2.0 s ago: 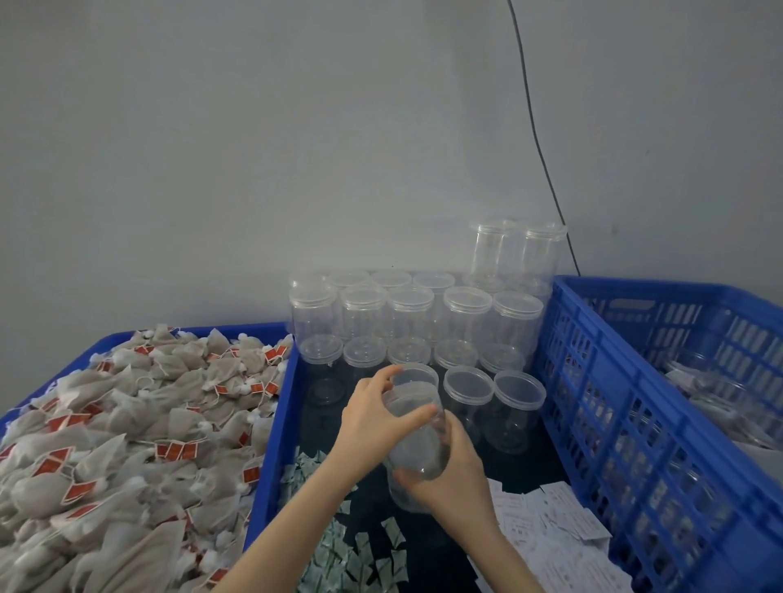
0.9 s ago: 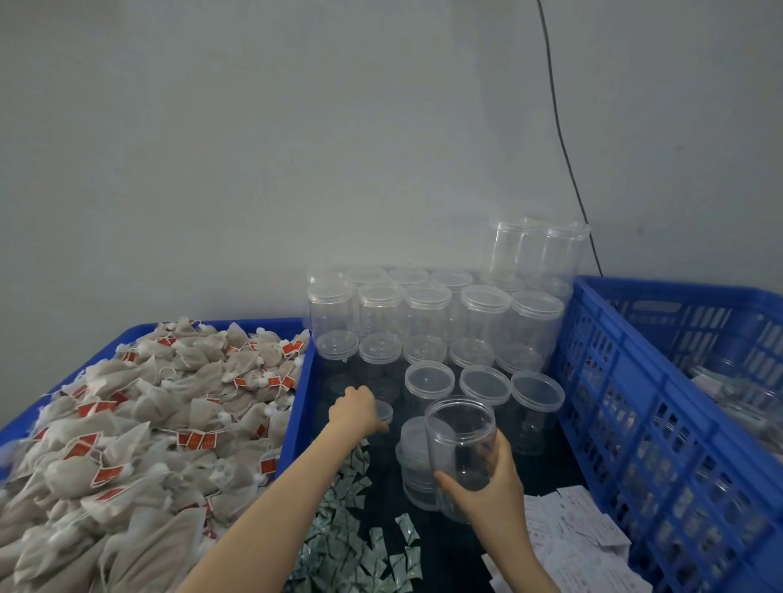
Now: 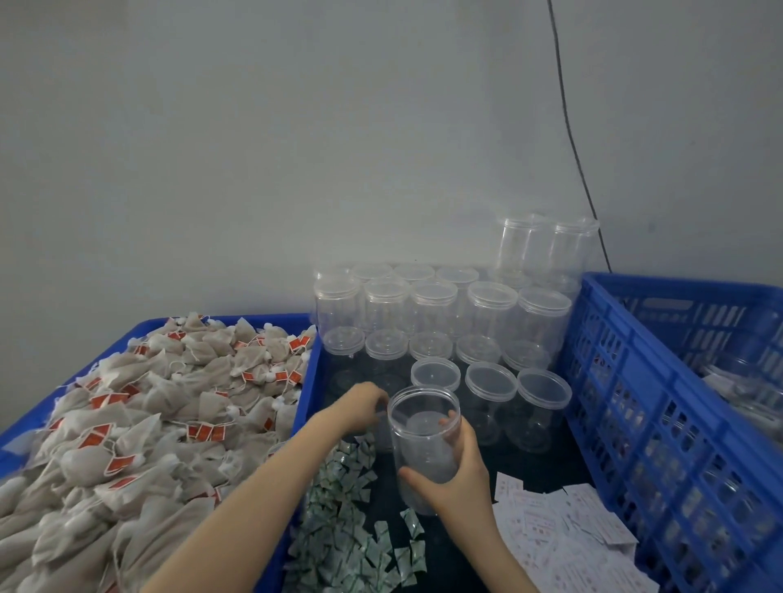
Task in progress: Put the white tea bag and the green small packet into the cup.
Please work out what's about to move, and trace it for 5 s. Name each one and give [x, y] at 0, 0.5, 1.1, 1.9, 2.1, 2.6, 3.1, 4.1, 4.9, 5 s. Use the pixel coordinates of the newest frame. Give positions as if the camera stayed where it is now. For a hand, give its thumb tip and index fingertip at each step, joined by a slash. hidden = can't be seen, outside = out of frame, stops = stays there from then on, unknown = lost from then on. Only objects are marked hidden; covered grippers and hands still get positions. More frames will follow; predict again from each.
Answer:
transparent plastic cup: [427, 449] [371, 451] [340, 467] [325, 479] [324, 480] [325, 477] [327, 477] [331, 465] [327, 469] [326, 469]
white tea bag: hidden hidden hidden hidden hidden hidden [284, 425] [328, 476] [320, 493] [318, 493]
white tea bag: hidden hidden hidden hidden hidden hidden hidden hidden [290, 389] [313, 413]
left hand: [383, 416]/[389, 410] [278, 453]/[291, 439] [260, 446]/[267, 437] [244, 381]/[243, 378] [257, 435]/[262, 424] [250, 455]/[256, 453] [281, 444]/[302, 415] [326, 429]/[340, 413] [273, 360]/[287, 364] [305, 383]/[318, 386]
right hand: [395, 478]/[436, 413] [341, 485]/[377, 420] [311, 511]/[354, 430] [297, 522]/[341, 439] [295, 525]/[340, 441] [295, 523]/[340, 436] [297, 523]/[341, 438] [300, 506]/[339, 427] [302, 512]/[339, 437] [300, 511]/[337, 435]

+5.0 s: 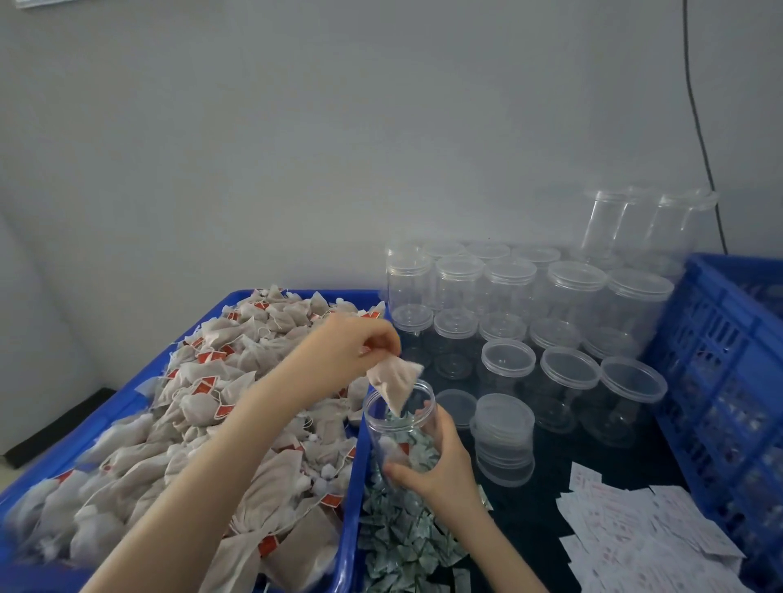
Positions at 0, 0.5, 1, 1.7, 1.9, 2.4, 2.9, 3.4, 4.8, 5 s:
transparent plastic cup: [403, 435] [417, 434] [416, 435] [421, 430] [421, 432] [423, 434] [417, 438] [425, 447] [425, 440] [423, 440]
white tea bag: [394, 380] [422, 451] [422, 450] hidden hidden hidden hidden hidden hidden hidden
white tea bag: hidden hidden [329, 415] [416, 417] [422, 431] [424, 430] [418, 436] hidden hidden hidden
white tea bag: hidden hidden hidden hidden hidden hidden [376, 348] [425, 434] stops
left hand: [386, 352]/[399, 355] [332, 457]/[332, 444] [345, 379]/[342, 377] [420, 385]/[427, 372] [351, 386]/[358, 384] [340, 443]/[352, 429] [371, 343]/[380, 331] [415, 425]/[440, 405] [336, 408]/[340, 406] [334, 374]/[336, 379]
right hand: [379, 470]/[413, 405] [388, 471]/[430, 400] [389, 472]/[430, 401] [391, 468]/[432, 397] [396, 472]/[434, 399] [397, 474]/[435, 401] [391, 480]/[430, 405] [392, 483]/[434, 410] stops

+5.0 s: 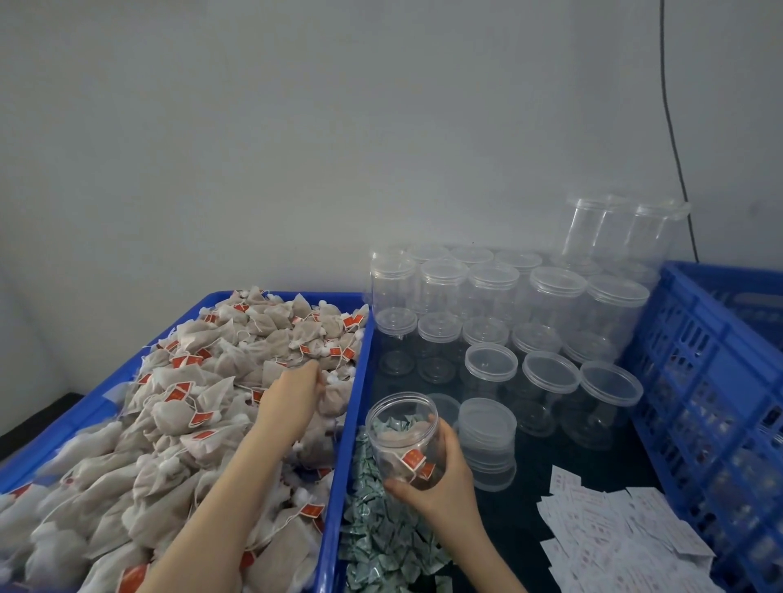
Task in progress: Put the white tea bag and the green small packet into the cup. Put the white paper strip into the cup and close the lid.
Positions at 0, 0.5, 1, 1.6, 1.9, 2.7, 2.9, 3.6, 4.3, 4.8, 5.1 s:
transparent plastic cup: [406, 446] [401, 450] [410, 449] [445, 457] [475, 452] [472, 445] [474, 447] [486, 450] [593, 461] [643, 456] [649, 457]
white tea bag: [330, 394] [364, 356] [405, 428] [439, 441] [464, 427] [461, 419] [463, 420] [477, 431] [584, 433] [632, 423] [637, 427]
small green packet: hidden hidden hidden hidden hidden hidden [392, 435] [486, 405] hidden hidden hidden
left hand: [316, 379]/[318, 384] [347, 352]/[349, 353] [410, 407]/[419, 412] [439, 403]/[455, 420] [396, 444]/[407, 433] [381, 457]/[377, 456] [381, 453]/[381, 454] [481, 406]/[488, 400] [534, 380]/[548, 382] [608, 523]/[597, 507] [555, 554]/[557, 540]
right hand: [380, 490]/[420, 420] [373, 494]/[412, 419] [383, 485]/[422, 424] [412, 497]/[455, 431] [444, 485]/[489, 425] [442, 475]/[488, 416] [445, 479]/[487, 418] [456, 487]/[496, 423] [558, 493]/[608, 434] [603, 476]/[657, 429] [605, 477]/[663, 431]

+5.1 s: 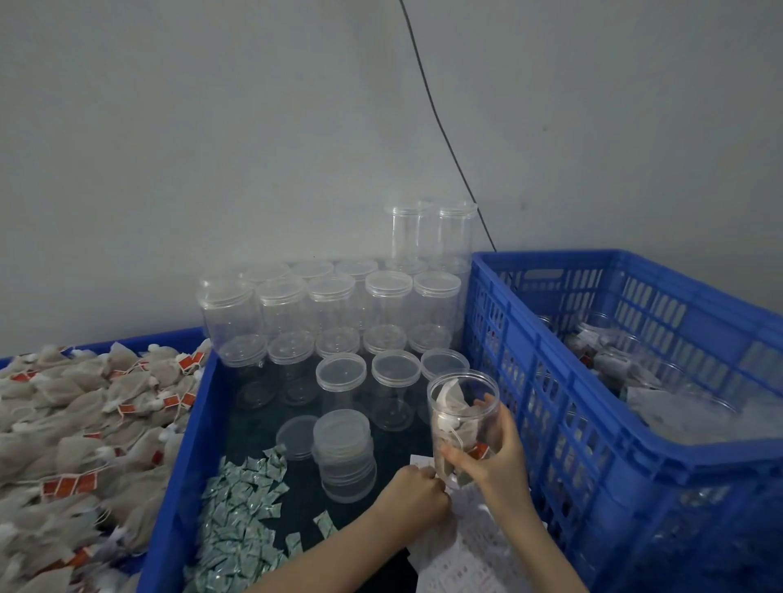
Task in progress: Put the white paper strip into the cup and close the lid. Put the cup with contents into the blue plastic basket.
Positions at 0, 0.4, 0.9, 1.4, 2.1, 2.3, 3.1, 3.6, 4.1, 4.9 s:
transparent plastic cup: [465, 427] [478, 420] [445, 429] [440, 440] [393, 431] [392, 432] [471, 280] [582, 295] [567, 349] hidden
white tea bag: [454, 402] [469, 401] [438, 407] [432, 423] [382, 407] [380, 410] [467, 265] [580, 283] hidden hidden
white paper strip: hidden [446, 474] [424, 406] [433, 447] [411, 445] [411, 445] [488, 289] [596, 302] hidden hidden
left hand: [413, 541]/[411, 527] [394, 532]/[402, 508] [428, 380]/[425, 385] [430, 402]/[438, 405] [398, 450]/[386, 378] [398, 455]/[384, 381] [373, 435]/[379, 415] [369, 453]/[380, 443] [376, 415]/[388, 406] [413, 349]/[428, 341]
right hand: [436, 455]/[472, 401] [449, 442]/[483, 402] [416, 457]/[458, 398] [412, 474]/[453, 406] [370, 425]/[390, 345] [373, 447]/[375, 366] [460, 256]/[473, 225] [561, 282]/[605, 275] [550, 358]/[563, 315] [548, 360]/[541, 331]

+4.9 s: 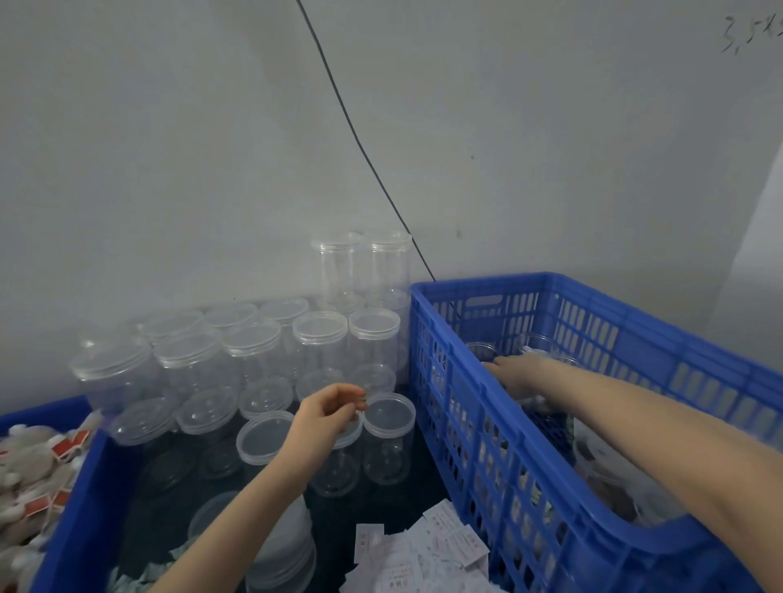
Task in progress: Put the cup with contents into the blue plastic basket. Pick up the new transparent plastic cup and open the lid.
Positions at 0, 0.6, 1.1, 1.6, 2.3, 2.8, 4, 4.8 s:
transparent plastic cup: [270, 457] [270, 457] [267, 461] [236, 453] [214, 451] [213, 462] [256, 441] [255, 471]
clear plastic lid: [268, 437] [268, 437] [264, 438] [223, 427] [189, 421] [186, 434] [222, 430] [205, 482]
left hand: [348, 407]/[364, 398] [265, 451]/[285, 441] [289, 464]/[253, 426] [252, 445]/[218, 414] [208, 453]/[169, 394] [230, 449]/[222, 389] [269, 437]/[195, 369] [237, 527]/[248, 397]
right hand: [495, 397]/[485, 364] [363, 329]/[354, 315] [268, 465]/[267, 455] [266, 456]/[263, 430] [189, 500]/[247, 403] [175, 511]/[213, 428] [234, 499]/[275, 411] [234, 520]/[270, 419]

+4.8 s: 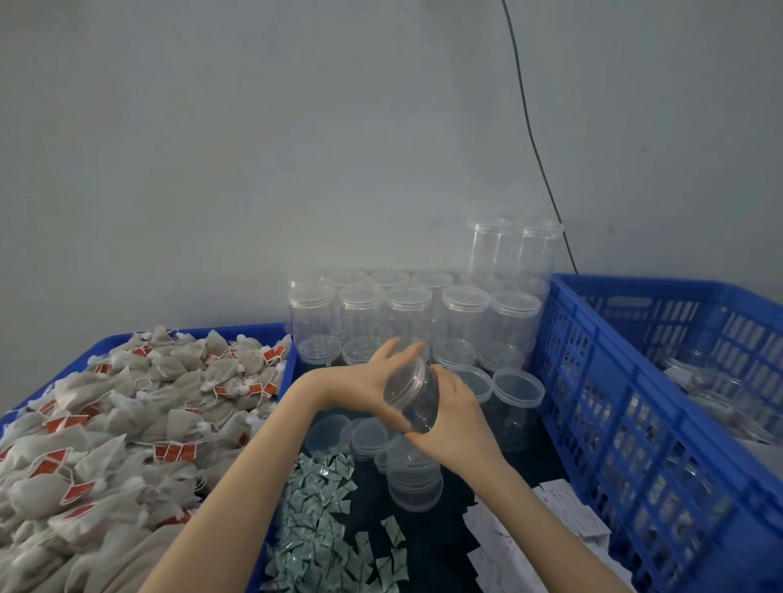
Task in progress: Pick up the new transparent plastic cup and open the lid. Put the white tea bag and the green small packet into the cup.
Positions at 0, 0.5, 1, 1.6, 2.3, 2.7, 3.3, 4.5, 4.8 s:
transparent plastic cup: [416, 396] [426, 398] [420, 423] [364, 459] [316, 481] [321, 482] [325, 481] [330, 475] [332, 478]
clear plastic lid: [405, 381] [360, 375] [372, 431] [364, 428] [353, 424] stops
white tea bag: hidden hidden hidden hidden hidden [240, 444] [320, 446] [342, 492] [344, 493]
left hand: [413, 426]/[420, 336] [381, 373]/[348, 350] [371, 425]/[376, 423] [276, 375]/[282, 374] [238, 497]/[238, 484] [242, 421]/[241, 426] [319, 435]/[322, 431] [254, 460]/[256, 454] [243, 430]/[244, 427]
right hand: [399, 427]/[429, 360] [407, 431]/[443, 367] [405, 463]/[429, 398] [341, 492]/[367, 428] [290, 532]/[321, 442] [293, 533]/[325, 445] [296, 525]/[325, 440] [304, 524]/[334, 443] [306, 524]/[337, 444]

